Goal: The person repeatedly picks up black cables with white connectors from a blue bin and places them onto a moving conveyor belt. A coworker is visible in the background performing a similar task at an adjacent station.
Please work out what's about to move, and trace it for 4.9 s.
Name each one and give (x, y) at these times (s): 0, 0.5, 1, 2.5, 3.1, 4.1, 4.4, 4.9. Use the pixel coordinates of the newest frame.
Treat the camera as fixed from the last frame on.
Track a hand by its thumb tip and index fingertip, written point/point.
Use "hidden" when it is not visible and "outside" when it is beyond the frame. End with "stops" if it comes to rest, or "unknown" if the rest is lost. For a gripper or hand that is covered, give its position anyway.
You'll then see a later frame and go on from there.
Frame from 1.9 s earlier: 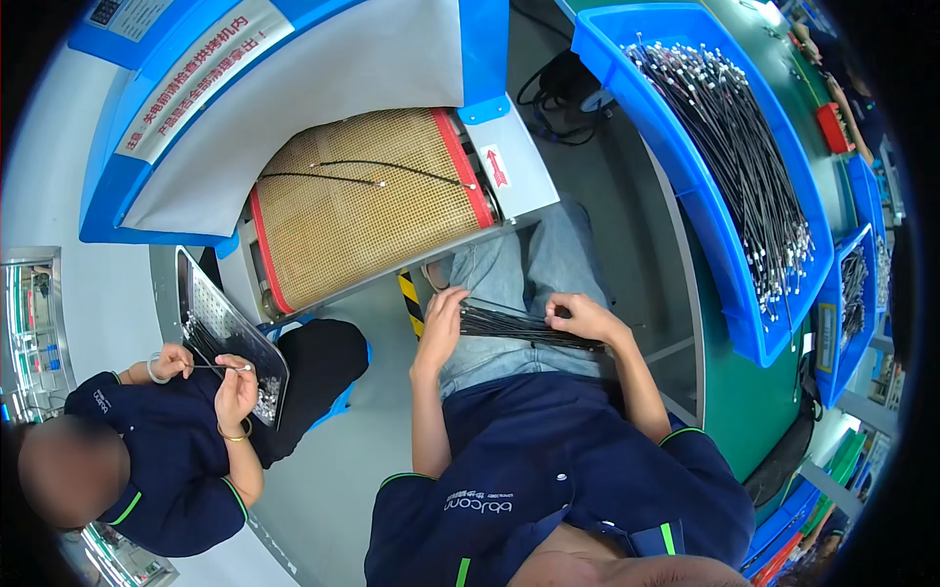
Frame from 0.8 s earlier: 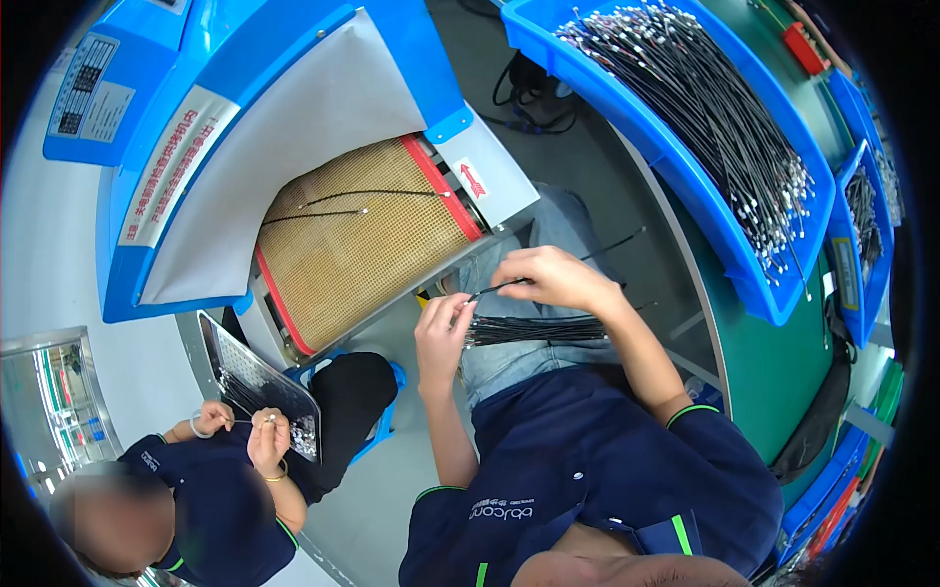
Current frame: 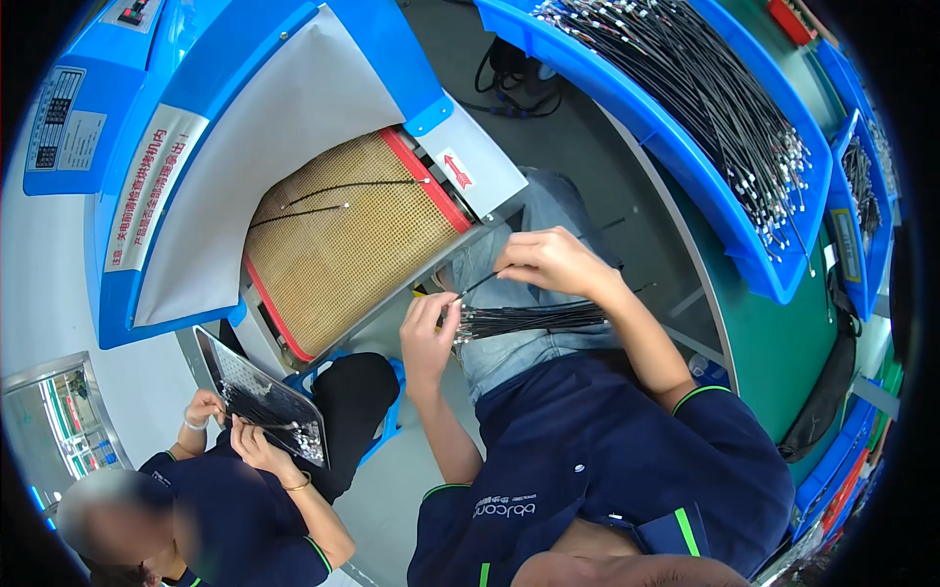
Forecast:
black cable with white connectors: (538, 255) (526, 258) (530, 264) (466, 289) (379, 242) (360, 207) stops
left hand: (458, 304)/(453, 297) (460, 306)/(451, 299) (459, 309)/(455, 298) (383, 352)/(378, 351) (314, 275)/(310, 273) (313, 253)/(302, 242) (411, 295)/(405, 283) (461, 314)/(459, 302)
right hand: (504, 279)/(504, 270) (502, 283)/(501, 274) (504, 285)/(503, 278) (548, 262)/(549, 253) (475, 236)/(478, 228) (488, 249)/(486, 233) (540, 308)/(539, 296) (543, 311)/(539, 300)

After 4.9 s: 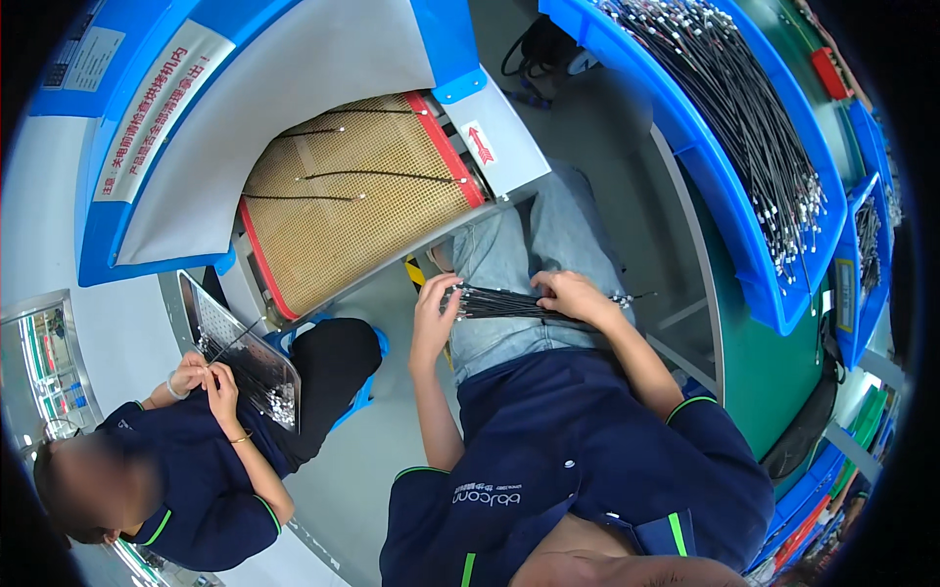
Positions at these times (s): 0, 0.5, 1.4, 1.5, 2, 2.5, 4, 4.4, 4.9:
black cable with white connectors: hidden (538, 281) (566, 257) (567, 257) (563, 259) (564, 262) (497, 260) (495, 262) (489, 266)
left hand: (458, 292)/(458, 280) (459, 297)/(460, 287) (494, 288)/(491, 276) (494, 288)/(489, 273) (483, 289)/(480, 281) (485, 289)/(483, 282) (389, 314)/(385, 311) (383, 317)/(377, 315) (374, 326)/(369, 325)
right hand: (540, 302)/(538, 290) (546, 284)/(544, 278) (525, 278)/(521, 268) (524, 278)/(520, 268) (524, 278)/(521, 270) (524, 280)/(521, 274) (570, 244)/(567, 234) (568, 258)/(566, 250) (558, 263)/(559, 253)

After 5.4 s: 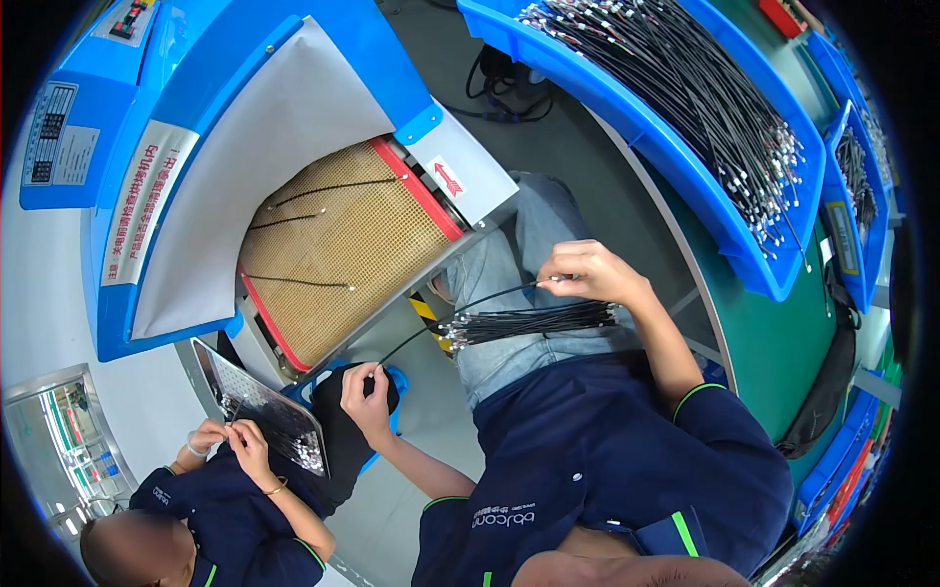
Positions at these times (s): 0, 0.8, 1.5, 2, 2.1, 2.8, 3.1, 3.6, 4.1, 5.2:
black cable with white connectors: (461, 308) (330, 243) (328, 222) stops
black cable with white connectors: hidden hidden hidden hidden hidden hidden hidden hidden (538, 291) (558, 279)
left hand: (377, 365)/(374, 365) (307, 254)/(303, 252) (339, 283)/(326, 273) outside outside outside outside (347, 575)/(314, 571) (457, 324)/(449, 308) (485, 323)/(480, 315)
right hand: (546, 286)/(547, 279) (453, 238)/(455, 231) (504, 270)/(502, 259) (548, 312)/(544, 301) (547, 312)/(544, 302) (544, 316)/(541, 305) (541, 317)/(541, 305) (546, 310)/(548, 301) (544, 295)/(547, 285) (502, 318)/(500, 308)

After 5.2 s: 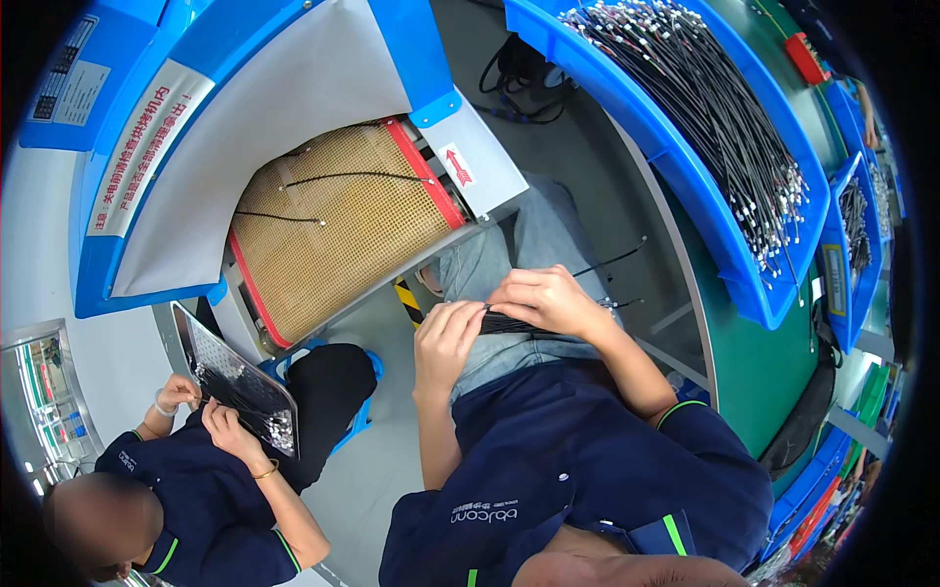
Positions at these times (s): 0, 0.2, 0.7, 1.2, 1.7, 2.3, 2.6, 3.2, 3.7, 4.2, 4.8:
black cable with white connectors: (558, 280) (547, 282) (541, 284) (519, 276) (491, 295) (459, 294) (457, 296) (454, 297) (460, 300) (447, 301) (439, 290)
left hand: (479, 315)/(476, 307) (473, 317)/(472, 308) (461, 314)/(459, 307) (424, 302)/(412, 287) (474, 301)/(473, 286) (421, 309)/(426, 300) (419, 308)/(423, 299) (426, 305)/(430, 297) (427, 309)/(430, 301) (449, 297)/(452, 290) (445, 284)/(448, 272)
right hand: (498, 312)/(498, 302) (506, 308)/(504, 298) (528, 296)/(523, 288) (546, 280)/(541, 270) (513, 298)/(512, 287) (535, 273)/(533, 263) (537, 274)/(537, 265) (548, 281)/(549, 274) (545, 284)/(549, 276) (519, 289)/(521, 271) (494, 287)/(499, 276)

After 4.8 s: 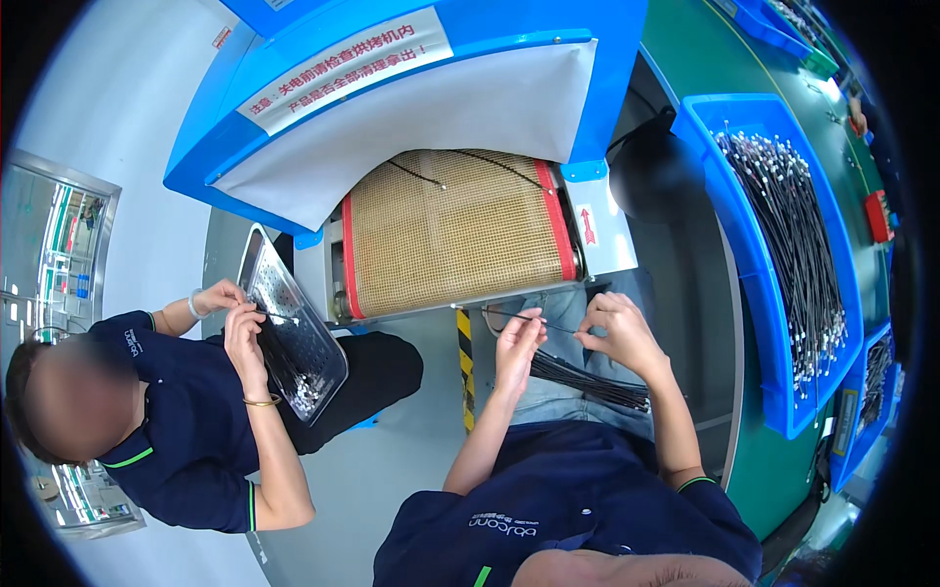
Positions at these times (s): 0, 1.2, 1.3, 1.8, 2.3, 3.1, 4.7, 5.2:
black cable with white connectors: (538, 323) (494, 196) (493, 196) (538, 195) stops
black cable with white connectors: hidden hidden hidden hidden hidden (616, 357) (601, 356) (597, 336)
left hand: (534, 321)/(539, 312) (558, 372)/(561, 362) (559, 374)/(563, 365) outside (634, 582)/outside (549, 364)/(546, 356) (538, 359)/(538, 352) (531, 340)/(522, 322)
right hand: (580, 339)/(588, 331) (528, 231)/(535, 230) (535, 237)/(541, 236) (595, 376)/(598, 369) (598, 380)/(603, 373) (589, 364)/(586, 349) (595, 362)/(588, 349) (613, 345)/(616, 336)

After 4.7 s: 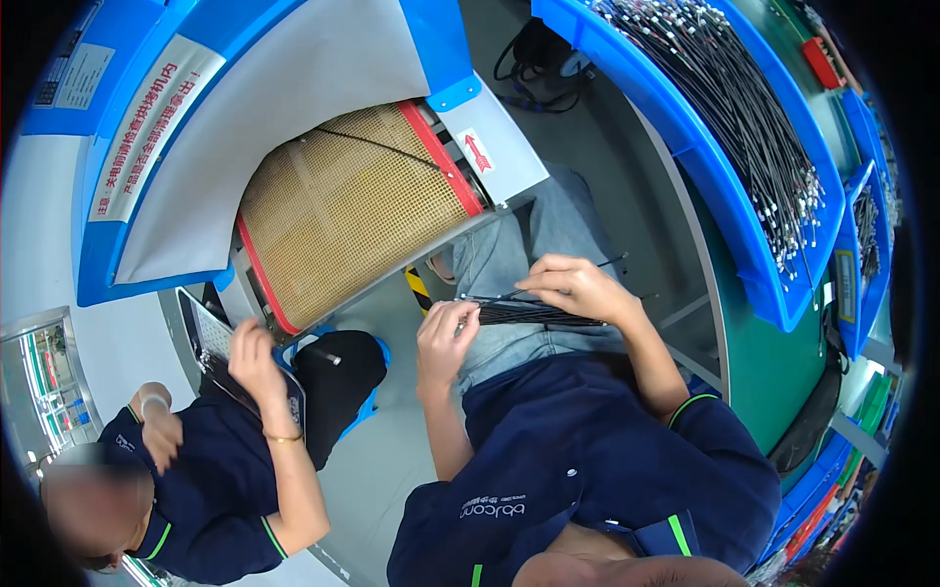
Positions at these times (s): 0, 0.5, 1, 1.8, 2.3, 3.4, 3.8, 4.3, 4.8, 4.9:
black cable with white connectors: (540, 288) (529, 266) (494, 277) (471, 284) (471, 288) (473, 293) (460, 292) (472, 288) (433, 257) (417, 241)
left hand: (475, 313)/(470, 308) (462, 294)/(447, 279) (463, 290)/(462, 280) (428, 300)/(429, 292) (430, 302)/(431, 294) (433, 304)/(433, 296) (432, 301)/(432, 293) (450, 291)/(450, 286) (473, 288)/(472, 279) (489, 298)/(486, 287)
right hand: (535, 297)/(523, 286) (548, 272)/(548, 261) (542, 274)/(547, 264) (555, 269)/(549, 257) (550, 272)/(548, 263) (558, 280)/(554, 273) (571, 259)/(567, 248) (518, 293)/(521, 279) (492, 261)/(496, 251) (474, 244)/(479, 236)

